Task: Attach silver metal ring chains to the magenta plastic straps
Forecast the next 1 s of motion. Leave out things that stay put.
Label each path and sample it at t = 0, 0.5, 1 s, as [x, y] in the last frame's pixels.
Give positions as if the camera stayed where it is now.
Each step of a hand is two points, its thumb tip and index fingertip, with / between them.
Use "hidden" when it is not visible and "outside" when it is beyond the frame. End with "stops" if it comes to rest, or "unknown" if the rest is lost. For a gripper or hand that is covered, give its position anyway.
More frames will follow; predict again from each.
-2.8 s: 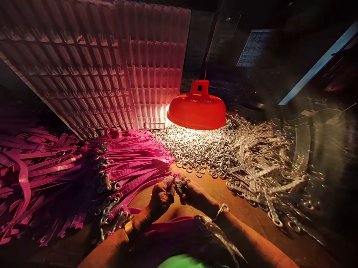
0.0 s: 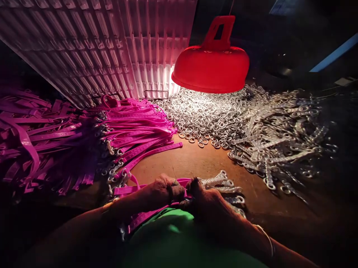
magenta plastic strap: [138, 185] [137, 186] [139, 193]
left hand: [192, 190]/[174, 200] [187, 189]/[171, 201] [186, 195]/[177, 212]

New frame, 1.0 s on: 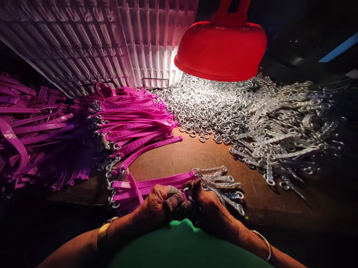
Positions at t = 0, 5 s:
left hand: [187, 195]/[177, 212] [184, 147]/[182, 146]
right hand: [182, 203]/[186, 201] [184, 150]/[182, 150]

